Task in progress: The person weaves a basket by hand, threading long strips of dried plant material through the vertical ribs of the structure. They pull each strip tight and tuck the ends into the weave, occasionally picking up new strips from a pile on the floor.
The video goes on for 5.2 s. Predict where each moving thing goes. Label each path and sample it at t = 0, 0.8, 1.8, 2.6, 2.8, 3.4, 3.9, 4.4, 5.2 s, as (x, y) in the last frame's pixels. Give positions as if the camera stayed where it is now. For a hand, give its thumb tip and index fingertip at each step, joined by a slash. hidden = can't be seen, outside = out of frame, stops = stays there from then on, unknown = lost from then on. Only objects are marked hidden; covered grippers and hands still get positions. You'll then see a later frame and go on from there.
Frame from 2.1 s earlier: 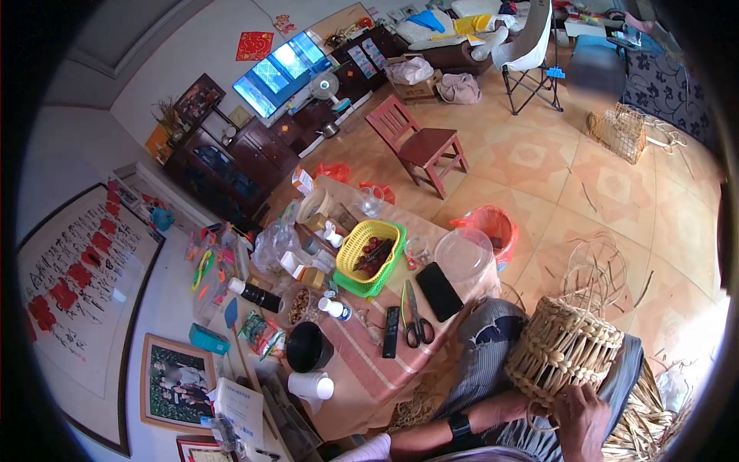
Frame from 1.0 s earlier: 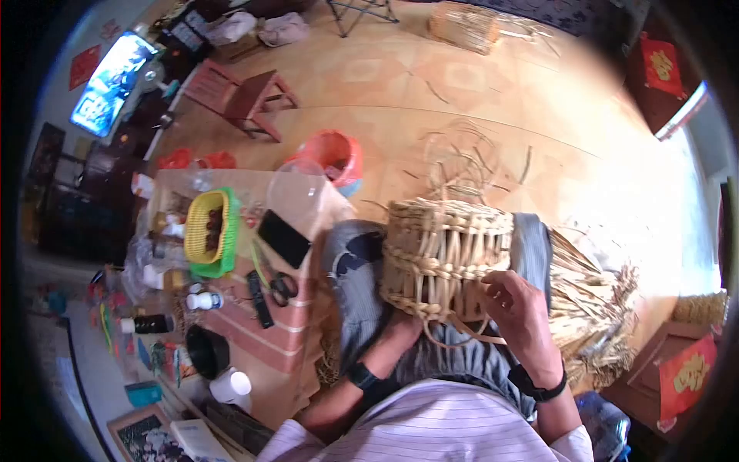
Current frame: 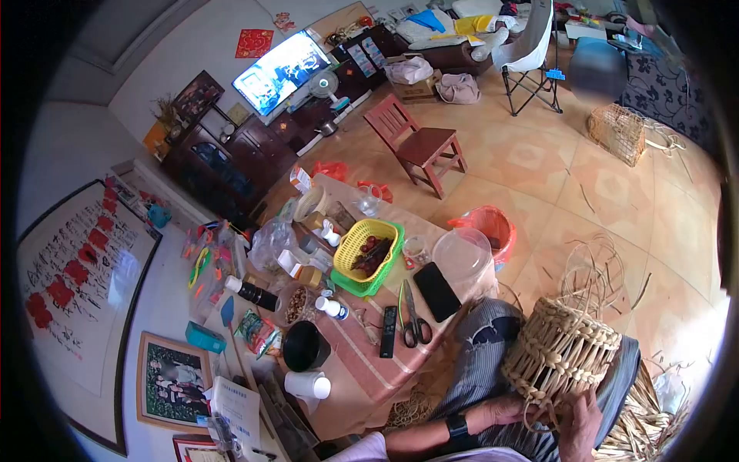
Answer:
left hand: (541, 409)/(555, 400) (545, 412)/(552, 405) (512, 414)/(534, 397) (544, 406)/(555, 383) (544, 407)/(556, 386) (520, 415)/(552, 385) (540, 392)/(557, 386) (548, 406)/(560, 393) (542, 405)/(550, 394)
right hand: (569, 408)/(572, 394) (583, 424)/(581, 414) (620, 432)/(627, 426) (574, 407)/(583, 407) (572, 403)/(580, 400) (569, 420)/(573, 394) (573, 398)/(576, 388) stops

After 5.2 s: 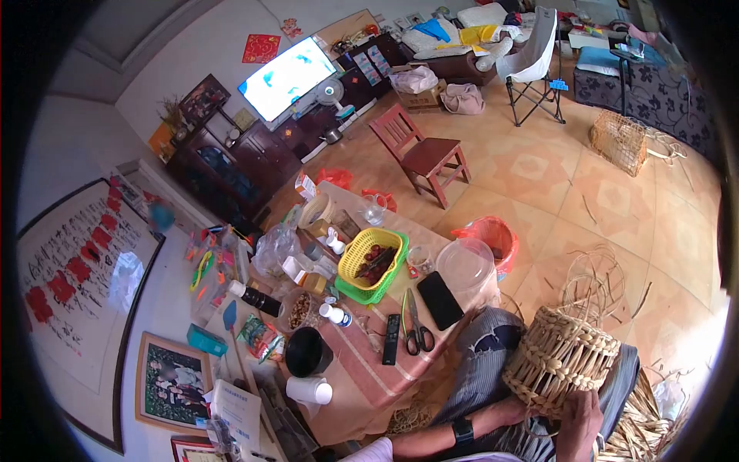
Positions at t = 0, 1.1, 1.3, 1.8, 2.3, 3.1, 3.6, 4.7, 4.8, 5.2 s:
left hand: (542, 412)/(551, 401) (543, 406)/(553, 393) (538, 408)/(548, 396) (539, 409)/(550, 397) (535, 409)/(547, 397) (536, 406)/(547, 395) (530, 417)/(542, 409) (537, 415)/(551, 391) (547, 413)/(553, 390) (553, 410)/(556, 386)
right hand: (570, 406)/(573, 395) (580, 405)/(579, 399) (572, 409)/(573, 404) (574, 405)/(574, 402) (569, 406)/(575, 405) (579, 413)/(586, 407) (577, 410)/(581, 402) (611, 441)/(629, 421) (594, 424)/(606, 412) (578, 429)/(584, 431)

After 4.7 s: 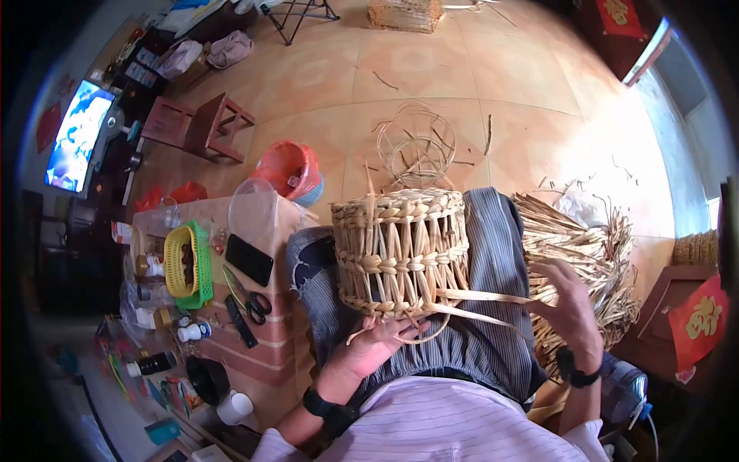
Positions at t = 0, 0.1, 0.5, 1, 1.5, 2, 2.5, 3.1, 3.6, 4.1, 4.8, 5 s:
left hand: (391, 330)/(403, 286) (409, 317)/(406, 284) (416, 308)/(407, 277) (417, 333)/(414, 286) (418, 330)/(421, 283) (386, 301)/(406, 283) (405, 321)/(415, 306) (411, 313)/(419, 294) (392, 321)/(397, 298) (402, 327)/(413, 306) (381, 326)/(405, 303) (392, 318)/(414, 293)
right hand: (530, 302)/(537, 273) (484, 299)/(491, 280) (469, 312)/(479, 310) (447, 320)/(454, 306) (444, 297)/(446, 290) (446, 299)/(433, 291) (447, 303)/(439, 296) (449, 291)/(446, 285) (463, 298)/(465, 290) (462, 300)/(462, 289) (520, 290)/(515, 282) (501, 293)/(491, 278)

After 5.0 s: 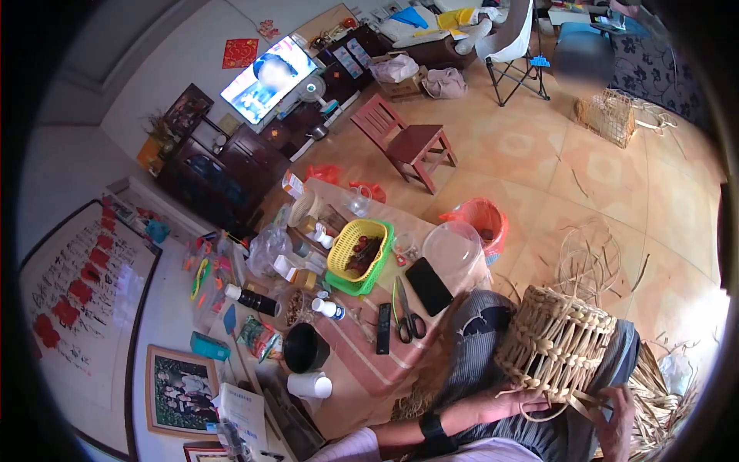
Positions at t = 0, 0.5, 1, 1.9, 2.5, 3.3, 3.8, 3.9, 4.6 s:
woven straw basket: (555, 344) (555, 342) (558, 334) (557, 350) (555, 349) (550, 344) (550, 344) (550, 343) (537, 340)
left hand: (533, 391)/(553, 381) (545, 390)/(560, 379) (503, 395)/(521, 388) (510, 380)/(527, 365) (499, 397)/(518, 374) (496, 388)/(514, 361) (498, 387)/(515, 360) (497, 387)/(515, 360) (482, 378)/(499, 358)
right hand: (604, 407)/(606, 392) (581, 398)/(584, 397) (566, 407)/(574, 401) (581, 419)/(587, 418) (642, 413)/(641, 416) (605, 436)/(607, 433) (607, 431)/(609, 430) (608, 430)/(614, 426) (613, 445)/(612, 446)

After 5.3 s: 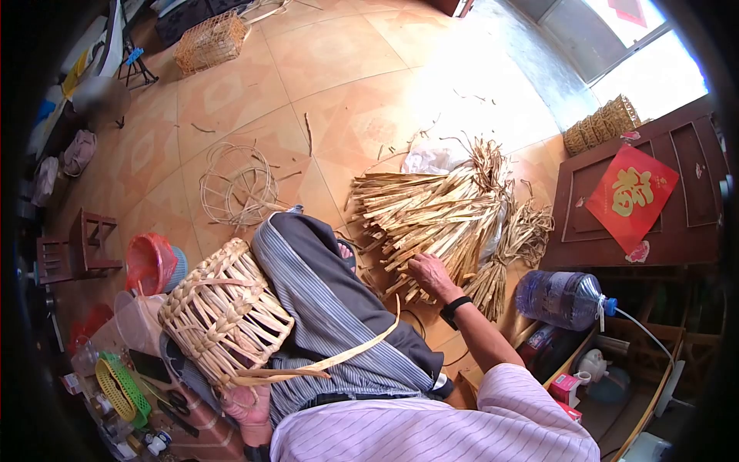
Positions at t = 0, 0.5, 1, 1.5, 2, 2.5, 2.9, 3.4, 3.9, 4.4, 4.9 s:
woven straw basket: (226, 314) (223, 319) (180, 349) (221, 324) (203, 335) (206, 333) (206, 332) (204, 334) (204, 333) (202, 336) (209, 332)
short dried straw strip: hidden (352, 256) (237, 392) (228, 355) (225, 374) (236, 366) (249, 356) (233, 358) (225, 366) hidden hidden
left hand: (225, 396)/(221, 355) (219, 394)/(223, 354) (214, 408)/(213, 405) (246, 399)/(251, 378) (229, 366)/(238, 342) (218, 352)/(241, 332) (219, 361)/(232, 331) (231, 368)/(234, 338) (225, 356)/(230, 338) (222, 364)/(225, 338) (227, 362)/(234, 339)
right hand: (407, 272)/(413, 268) (360, 262)/(358, 260) (254, 399)/(234, 386) (242, 358)/(225, 355) (236, 371)/(221, 364) (247, 373)/(230, 362) (250, 367)/(250, 353) (241, 360)/(234, 352) (231, 365)/(229, 355) (247, 388)/(220, 376) (258, 383)/(222, 375)

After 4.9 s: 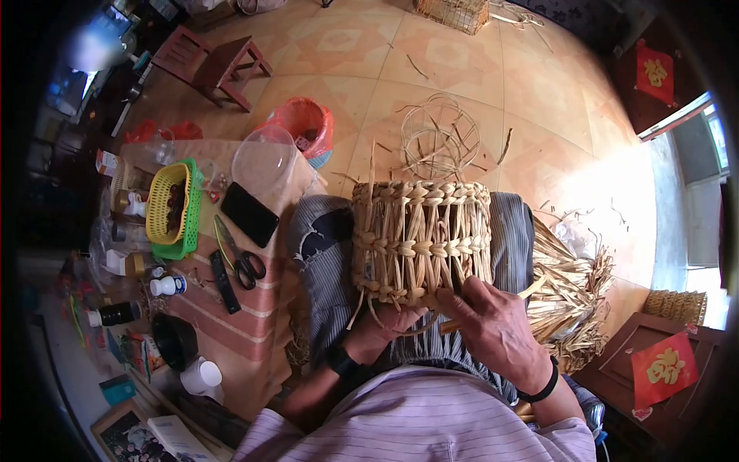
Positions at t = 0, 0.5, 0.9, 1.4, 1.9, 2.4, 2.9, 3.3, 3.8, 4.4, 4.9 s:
left hand: (392, 279)/(418, 264) (397, 276)/(424, 263) (434, 308)/(437, 281) (422, 289)/(437, 272) (425, 302)/(432, 291) (425, 306)/(426, 274) (419, 298)/(424, 272) (393, 299)/(411, 273) (397, 291)/(409, 272) (392, 284)/(413, 265) (380, 271)/(414, 262)
right hand: (459, 322)/(440, 294) (464, 303)/(470, 285) (447, 293)/(459, 294) (441, 289)/(448, 289) (440, 297)/(447, 292) (446, 298)/(445, 286) (454, 320)/(464, 309) (481, 302)/(485, 295) (469, 302)/(472, 274) (465, 312)/(467, 300) (469, 297)/(476, 286)

